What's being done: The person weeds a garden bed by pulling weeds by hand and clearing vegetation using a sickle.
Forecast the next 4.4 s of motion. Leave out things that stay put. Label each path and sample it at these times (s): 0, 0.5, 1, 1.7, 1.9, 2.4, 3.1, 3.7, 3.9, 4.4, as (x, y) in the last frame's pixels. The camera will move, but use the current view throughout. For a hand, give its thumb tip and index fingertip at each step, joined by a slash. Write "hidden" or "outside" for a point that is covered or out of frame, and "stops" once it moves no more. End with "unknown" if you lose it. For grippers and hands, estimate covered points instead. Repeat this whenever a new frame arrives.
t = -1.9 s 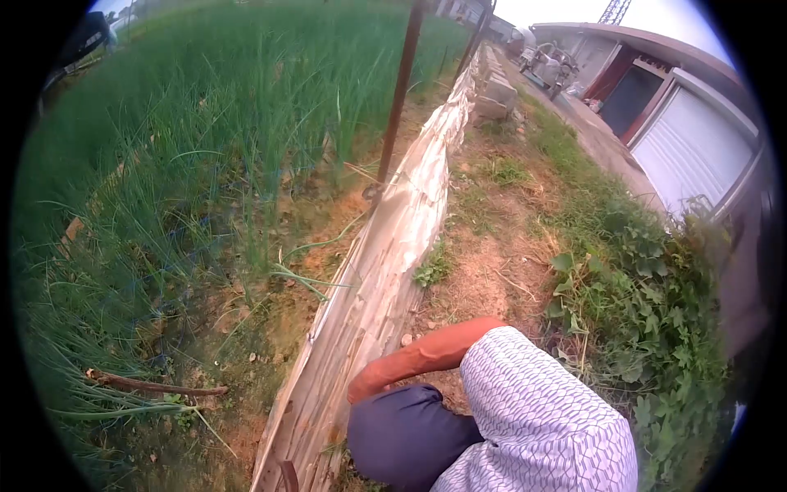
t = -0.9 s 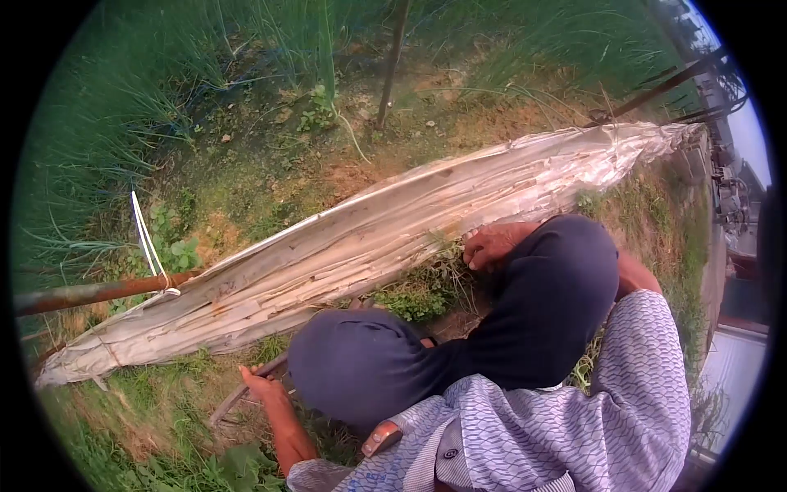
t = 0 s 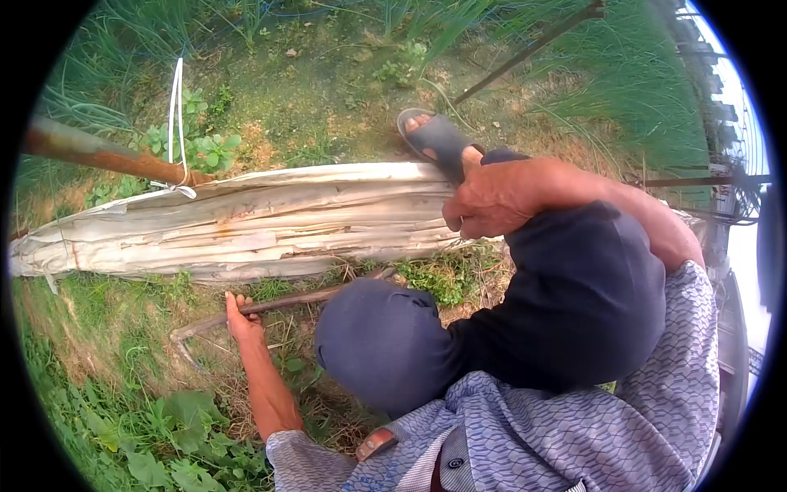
sickle with wooden handle: (256, 309) (227, 313) (205, 325) (143, 195) (142, 191) (141, 188) (146, 185) (144, 193) (149, 195) (158, 200)
left hand: (225, 292)/(236, 296) (224, 290)/(233, 296) (161, 306)/(178, 311) (71, 174)/(87, 158) (65, 177)/(90, 145) (66, 182)/(92, 146) (66, 182)/(93, 149) (69, 181)/(93, 161) (70, 180)/(94, 163) (70, 177)/(97, 167)
right hand: (469, 230)/(465, 225) (430, 146)/(428, 151) (374, 139)/(372, 133) (373, 137)/(367, 133) (370, 140)/(365, 136) (326, 147)/(317, 144) (314, 148)/(319, 143) (321, 163)/(304, 160) (313, 162)/(310, 157) (329, 75)/(331, 78)

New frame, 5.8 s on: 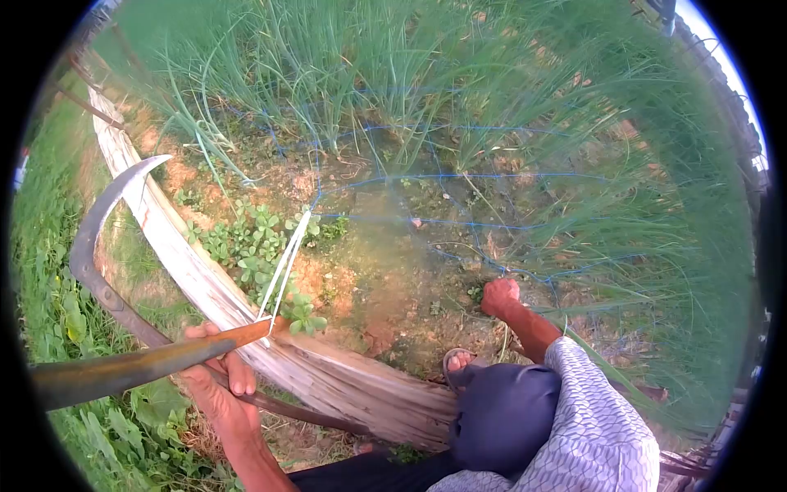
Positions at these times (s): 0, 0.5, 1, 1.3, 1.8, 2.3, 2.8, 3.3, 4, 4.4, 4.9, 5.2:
sickle with wooden handle: (172, 348) (232, 383) (233, 377) (235, 373) (236, 375) (238, 380) (220, 376) (223, 375) (222, 376) (222, 377) (226, 380) (210, 386)
left hand: (180, 368)/(198, 328) (180, 368)/(202, 321) (185, 371)/(202, 324) (192, 376)/(202, 324) (186, 375)/(204, 323) (181, 375)/(203, 324) (174, 365)/(198, 318) (175, 351)/(200, 309) (175, 354)/(199, 309) (176, 356)/(199, 314) (177, 361)/(200, 315) (172, 363)/(184, 326)
right hand: (489, 303)/(493, 301) (497, 283)/(499, 282) (533, 274)/(539, 276) (524, 268)/(534, 269) (522, 267)/(533, 266) (520, 271)/(528, 270) (418, 356)/(415, 346) (494, 368)/(494, 345) (582, 349)/(597, 318) (557, 361)/(551, 326) (454, 363)/(450, 347) (415, 312)/(413, 308)

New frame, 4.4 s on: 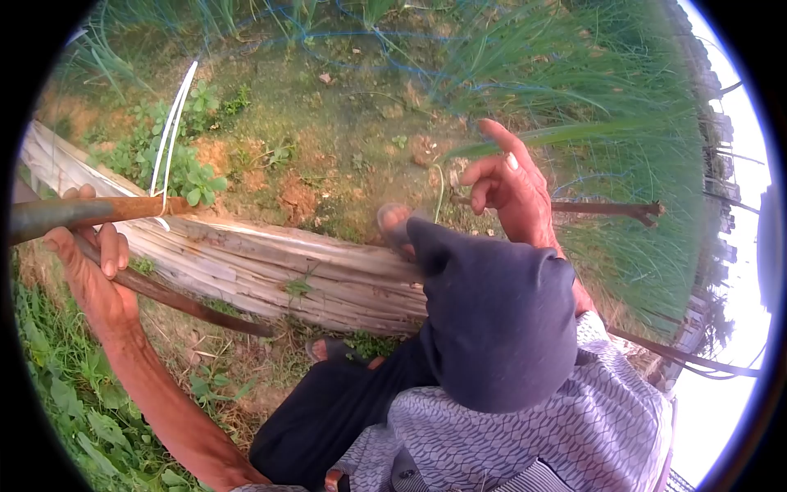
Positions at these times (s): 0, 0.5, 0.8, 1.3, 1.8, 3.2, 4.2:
sickle with wooden handle: (105, 263) (106, 262) (88, 274) (40, 281) (30, 258) (69, 281) (62, 332)
left hand: (50, 238)/(78, 190) (49, 241)/(76, 188) (46, 247)/(60, 203) unknown
right hand: (515, 154)/(494, 126) (385, 201)/(378, 189) (332, 162)/(330, 161) (260, 160)/(254, 153) (309, 81)/(309, 75) (394, 40)/(401, 42) (347, 32)/(353, 28)

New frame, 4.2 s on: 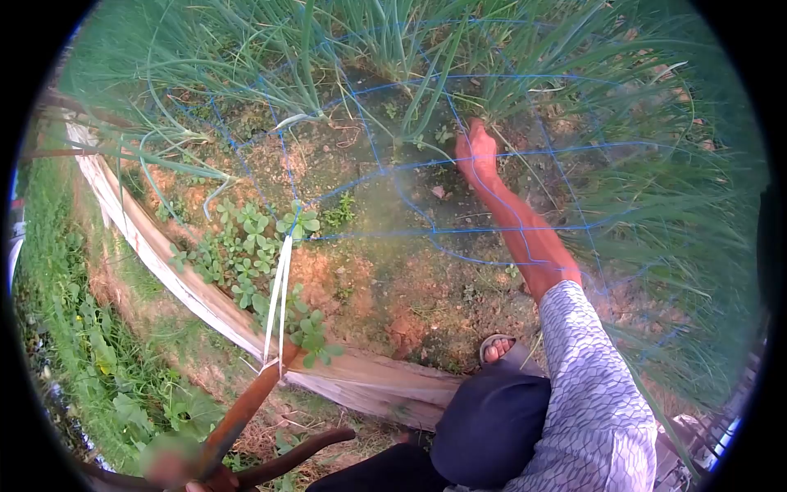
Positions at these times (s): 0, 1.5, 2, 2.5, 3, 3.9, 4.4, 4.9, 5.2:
sickle with wooden handle: (203, 485) (202, 489) (204, 488) (201, 488) (191, 486) (198, 484) (168, 488) (130, 489) (124, 484)
left hand: (194, 446)/(167, 449) (172, 484)/(152, 453) (173, 488)/(149, 457) (178, 487)/(155, 452) (183, 484)/(173, 474) (184, 486)/(169, 468) (194, 485)/(169, 472) (196, 481)/(168, 466) (201, 476)/(174, 467)
right hand: (463, 133)/(469, 126) (425, 127)/(427, 118) (392, 117)/(392, 101) (422, 124)/(425, 121) (398, 160)/(396, 153) (339, 206)/(339, 199) (252, 296)/(252, 286) (259, 297)/(261, 287) (259, 293)/(262, 284)

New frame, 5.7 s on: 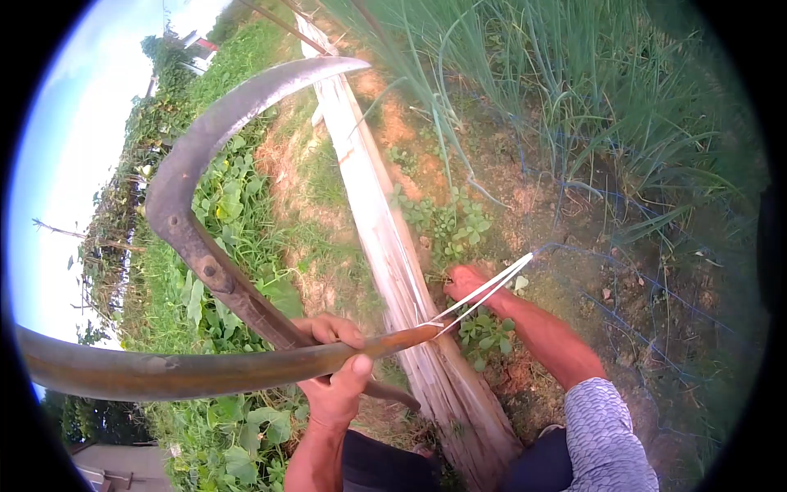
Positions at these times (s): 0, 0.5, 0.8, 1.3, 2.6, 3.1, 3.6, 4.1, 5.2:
sickle with wooden handle: (246, 304) (279, 329) (270, 330) (264, 331) (422, 439) (565, 375) (523, 338) (526, 329) (492, 320)
round-leaved weed plant: (483, 330) (477, 295) hidden hidden hidden hidden hidden hidden hidden
left hand: (371, 354)/(326, 332) (358, 351)/(328, 328) (354, 348)/(326, 325) (356, 349)/(329, 329) (479, 450)/(488, 424) (455, 421)/(459, 408) (428, 372)/(418, 347) (426, 348)/(419, 326) (426, 346)/(419, 330)
right hand: (447, 290)/(456, 285) (462, 221)/(456, 237) (443, 242)/(440, 243) (469, 299)/(467, 289) (529, 461)/(539, 464) (564, 451)/(563, 458) (537, 395)/(540, 402) (551, 414)/(553, 419) (517, 356)/(519, 368)

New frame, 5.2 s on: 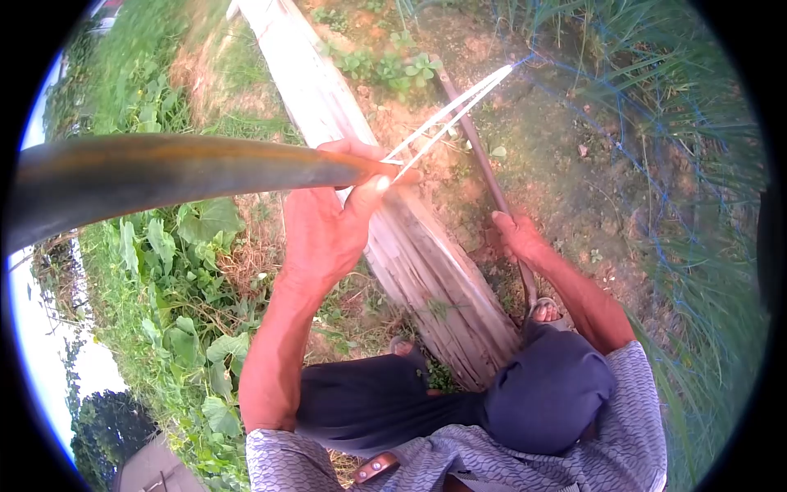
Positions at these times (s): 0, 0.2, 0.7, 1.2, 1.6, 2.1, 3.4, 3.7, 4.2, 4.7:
sickle with wooden handle: (473, 141) (479, 131) (484, 131) (494, 139) (533, 125) (516, 24) stops
low leafy weed clump: (391, 69) (408, 81) (414, 83) (426, 96) hidden hidden hidden hidden hidden hidden
left hand: (389, 177)/(374, 160) (401, 179)/(380, 156) (394, 178)/(376, 159) (397, 176)/(377, 158) (372, 144)/(333, 117) (341, 99)/(304, 129) (334, 106)/(294, 140) (330, 106)/(301, 135) (338, 95)/(298, 136) (335, 125)/(288, 154)
right hand: (495, 212)/(499, 229) (503, 211)/(505, 227) (508, 214)/(509, 233) (521, 229)/(525, 235) (551, 223)/(564, 221) (389, 64)/(403, 42) (411, 118)/(405, 112) (399, 129)/(401, 126) (425, 69)/(431, 66) (426, 64)/(434, 65)

